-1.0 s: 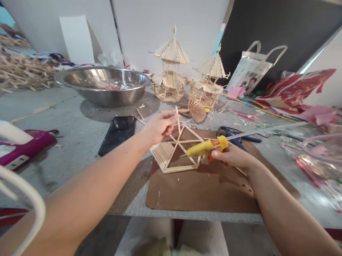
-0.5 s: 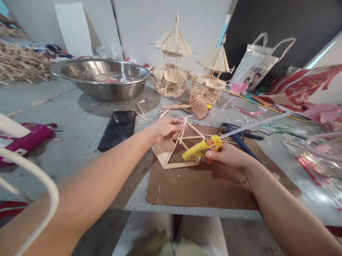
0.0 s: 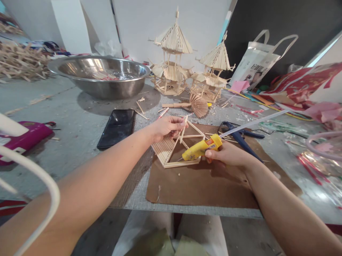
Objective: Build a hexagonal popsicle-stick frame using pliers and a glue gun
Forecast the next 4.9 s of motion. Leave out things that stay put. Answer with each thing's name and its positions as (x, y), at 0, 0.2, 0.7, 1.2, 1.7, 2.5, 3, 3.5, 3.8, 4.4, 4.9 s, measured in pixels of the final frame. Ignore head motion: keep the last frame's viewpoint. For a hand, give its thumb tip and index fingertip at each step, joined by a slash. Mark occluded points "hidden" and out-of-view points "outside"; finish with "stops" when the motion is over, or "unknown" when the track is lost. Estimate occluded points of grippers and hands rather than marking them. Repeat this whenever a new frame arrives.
yellow hot glue gun: (204, 148) (204, 148) (204, 148) (204, 147) (204, 147) (228, 132) (228, 129) stops
short wooden stick: (183, 129) (184, 130) (184, 129) (184, 130) (184, 129) (183, 148) (183, 153) (182, 157) stops
left hand: (188, 126)/(187, 128) (188, 126)/(187, 128) (188, 126)/(187, 129) (188, 126)/(186, 129) (188, 126)/(187, 129) (187, 148)/(185, 147) (188, 154)/(187, 153) (185, 159)/(185, 158) (187, 160)/(187, 159) (187, 161)/(186, 161) (183, 160)/(183, 162)
right hand: (204, 154)/(206, 159) (204, 154)/(206, 158) (203, 155)/(206, 158) (204, 154)/(206, 158) (205, 154)/(208, 158) (235, 134)/(228, 143) (234, 131)/(227, 141) (235, 130)/(228, 140) (234, 130)/(227, 140) stops

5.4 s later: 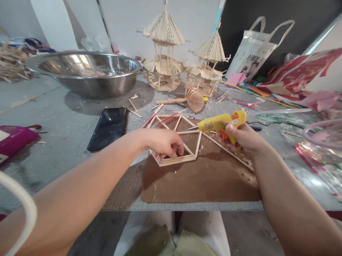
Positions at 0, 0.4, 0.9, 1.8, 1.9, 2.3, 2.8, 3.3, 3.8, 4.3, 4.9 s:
yellow hot glue gun: (222, 123) (221, 123) (220, 121) (208, 125) stops
left hand: (174, 158)/(181, 159) (176, 159)/(182, 160) (171, 155)/(173, 150) (170, 155)/(176, 137) (170, 155)/(177, 137) (169, 155)/(177, 138) (170, 155)/(177, 139) (170, 152)/(176, 141) (175, 150)/(170, 143) (176, 152)/(170, 143) (177, 153)/(170, 143)
right hand: (226, 126)/(222, 137) (226, 126)/(222, 138) (225, 122)/(217, 133) (209, 126)/(205, 136) stops

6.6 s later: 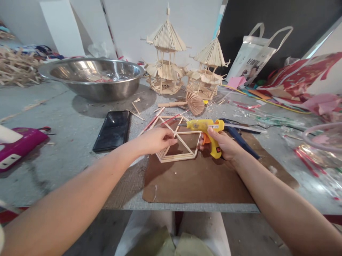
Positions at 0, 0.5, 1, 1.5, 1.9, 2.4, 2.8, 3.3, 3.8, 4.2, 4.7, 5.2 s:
yellow hot glue gun: (207, 127) (213, 123) (219, 118) (230, 112) (225, 115) (213, 106) (207, 105) (207, 109) stops
long wooden stick: hidden hidden hidden (221, 149) (221, 149) (221, 149) (221, 149) (221, 149) (221, 149) (221, 149) (222, 142) (212, 138)
left hand: (177, 141)/(172, 143) (183, 139)/(185, 135) (180, 128)/(176, 131) (170, 104)/(166, 103) (172, 118)/(174, 119) (173, 112)/(173, 113) (170, 114)/(174, 110) (189, 124)/(197, 118) (199, 133)/(206, 121) (177, 103)/(173, 115) (182, 117)/(183, 117) (191, 139)/(184, 143)
right hand: (209, 129)/(204, 137) (215, 123)/(208, 131) (223, 119)/(213, 129) (231, 112)/(223, 120) (221, 118)/(219, 120) (208, 108)/(210, 108) (202, 107)/(203, 108) (201, 120)/(196, 115) (207, 128)/(204, 130) (230, 111)/(233, 119) (215, 133)/(214, 135) (198, 139)/(196, 139)

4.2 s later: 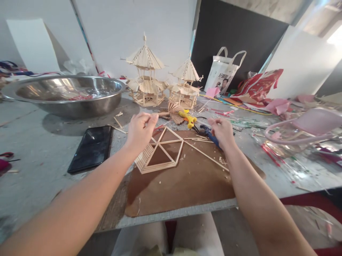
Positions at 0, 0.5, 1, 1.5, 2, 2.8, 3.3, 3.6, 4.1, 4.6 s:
long wooden stick: (206, 156) (202, 148) (190, 146) (176, 123) (180, 142) (175, 133) (167, 124) (168, 124) (167, 124) (172, 142)
left hand: (157, 117)/(155, 129) (164, 129)/(165, 129) (173, 149)/(168, 154) (163, 132)/(163, 138) (165, 142)/(160, 147) (162, 139)/(162, 142) (161, 134)/(159, 138) (161, 134)/(160, 138) (161, 135)/(160, 139) (165, 150)/(164, 150)
right hand: (205, 120)/(209, 127) (196, 140)/(197, 142) (180, 148)/(179, 149) (162, 172)/(158, 163) (168, 157)/(169, 161) (174, 147)/(174, 146) (157, 153)/(161, 148) (160, 150)/(161, 150) (179, 135)/(183, 138) (191, 126)/(192, 129)

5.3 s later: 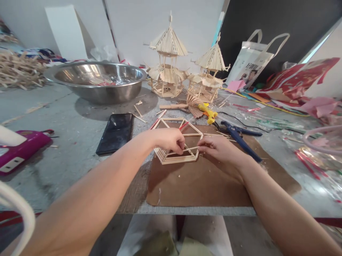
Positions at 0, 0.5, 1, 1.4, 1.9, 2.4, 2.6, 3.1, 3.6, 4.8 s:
right hand: (199, 148)/(198, 148) (199, 152)/(197, 153) (198, 153)/(195, 154) (198, 153)/(195, 154) (195, 154)/(191, 155) (195, 154)/(193, 159) stops

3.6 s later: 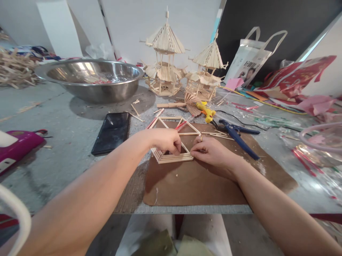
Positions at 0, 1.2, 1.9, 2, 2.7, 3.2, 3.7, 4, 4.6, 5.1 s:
long wooden stick: (187, 154) (189, 152) (194, 133) (195, 133) (196, 111) (192, 100) (204, 104) (203, 100) (212, 106) (215, 110)
blue cutting pliers: (233, 131) (233, 131) (233, 131) (233, 131) (231, 126) (242, 102) (234, 109) (245, 109) (204, 125) (203, 127)
left hand: (176, 156)/(177, 157) (183, 153)/(179, 153) (189, 138)/(185, 145) (189, 137)/(184, 143) (185, 120)/(180, 129) (184, 112)/(183, 119) (192, 119)/(192, 126) (192, 117)/(192, 123) (195, 122)/(195, 126) (195, 124)/(192, 133)
right hand: (193, 154)/(191, 159) (194, 152)/(192, 157) (197, 140)/(194, 144) (197, 138)/(194, 139) (234, 132)/(236, 134) (230, 119)/(232, 117) (223, 130)/(212, 123) (227, 123)/(221, 117) (207, 138)/(204, 121) (206, 140)/(203, 123)

